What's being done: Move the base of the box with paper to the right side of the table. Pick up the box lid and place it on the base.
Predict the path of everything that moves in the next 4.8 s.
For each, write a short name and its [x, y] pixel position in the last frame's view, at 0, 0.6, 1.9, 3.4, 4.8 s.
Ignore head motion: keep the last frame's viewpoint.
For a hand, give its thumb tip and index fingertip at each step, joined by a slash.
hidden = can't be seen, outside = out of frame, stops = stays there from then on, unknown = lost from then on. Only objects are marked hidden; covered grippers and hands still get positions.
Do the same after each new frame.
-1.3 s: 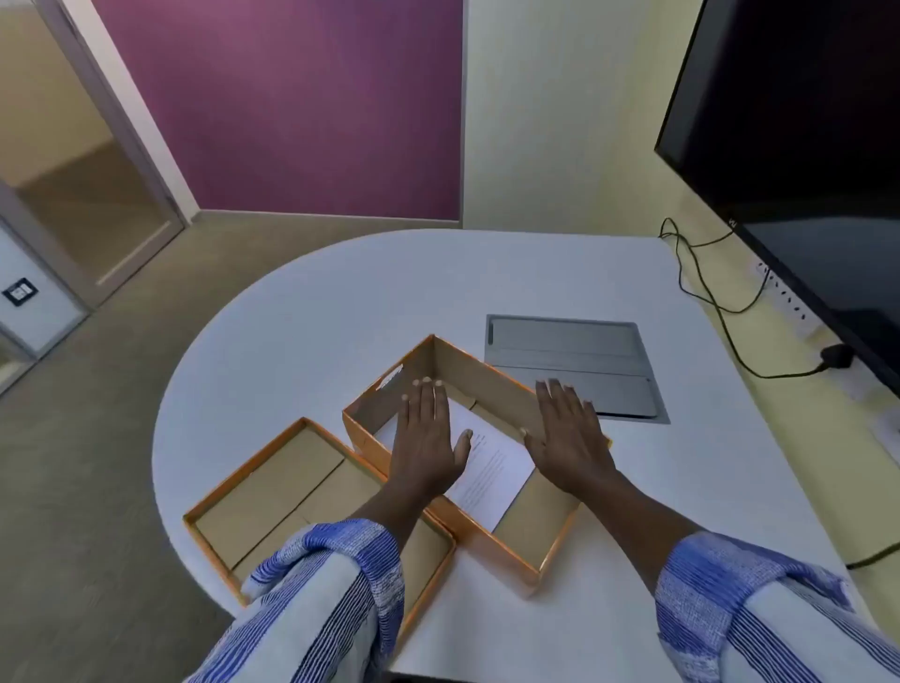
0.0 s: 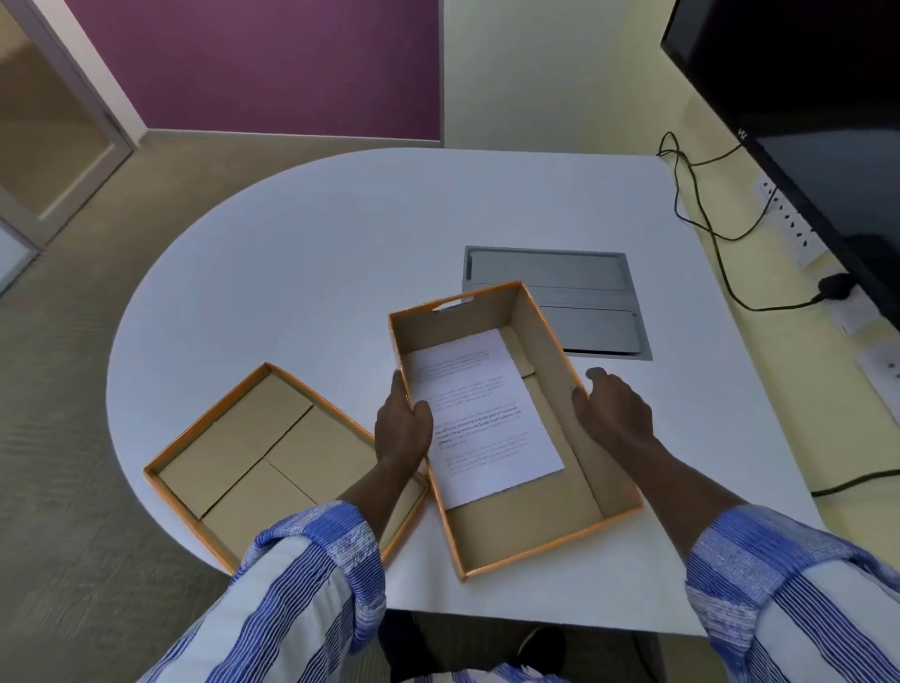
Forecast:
orange box base with paper inside: [509, 430] [546, 470] [540, 588] stops
orange box lid: [274, 472] [274, 472] [279, 494] [318, 330] [542, 415]
left hand: [417, 401]/[399, 370] [470, 402]/[462, 381] [240, 509]/[185, 508] [304, 259]/[286, 264] [473, 380]/[453, 372]
right hand: [580, 389]/[592, 378] [613, 424]/[623, 423] [353, 471]/[369, 424] [310, 334]/[314, 342] [620, 404]/[637, 409]

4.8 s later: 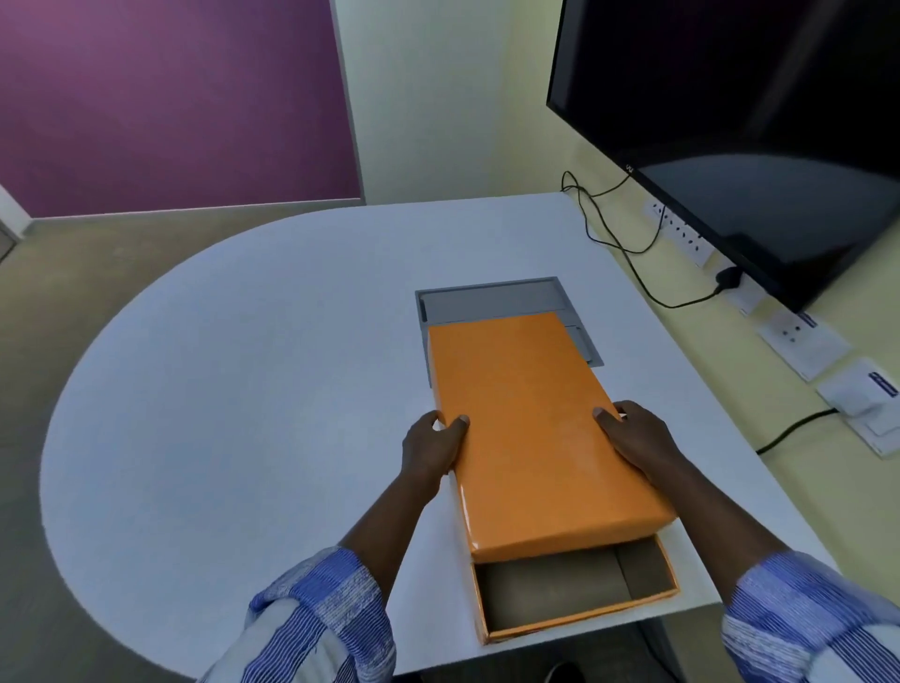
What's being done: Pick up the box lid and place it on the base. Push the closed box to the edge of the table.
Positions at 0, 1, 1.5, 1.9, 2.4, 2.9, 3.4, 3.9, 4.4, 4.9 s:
orange box lid: [534, 430] [552, 472] [558, 480] [556, 482] [551, 479] [549, 480] [547, 480] [543, 479] [543, 481] [646, 460]
left hand: [462, 412]/[438, 409] [514, 552]/[466, 558] [535, 597]/[489, 583] [554, 612]/[496, 587] [548, 615]/[483, 588] [509, 472]/[439, 440] [503, 433]/[451, 398] [476, 430]/[423, 414] [463, 426]/[484, 439] [565, 418]/[574, 430]
right hand: [596, 406]/[608, 408] [627, 509]/[634, 489] [645, 587]/[637, 517] [639, 596]/[640, 517] [629, 593]/[643, 515] [579, 466]/[607, 415] [548, 428]/[578, 388] [575, 410]/[606, 390] [603, 423]/[595, 457] [700, 407]/[693, 439]

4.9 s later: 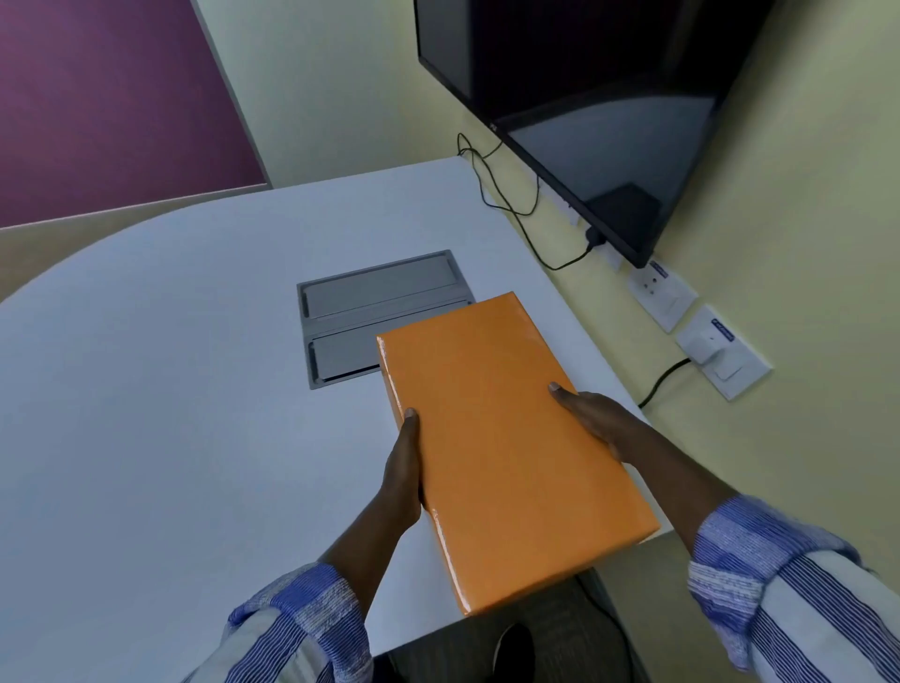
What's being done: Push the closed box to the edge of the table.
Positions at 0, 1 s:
orange box lid: [502, 441] [592, 407]
left hand: [415, 410]/[435, 419] [507, 383]/[516, 396]
right hand: [549, 379]/[551, 411] [550, 411]/[561, 364]

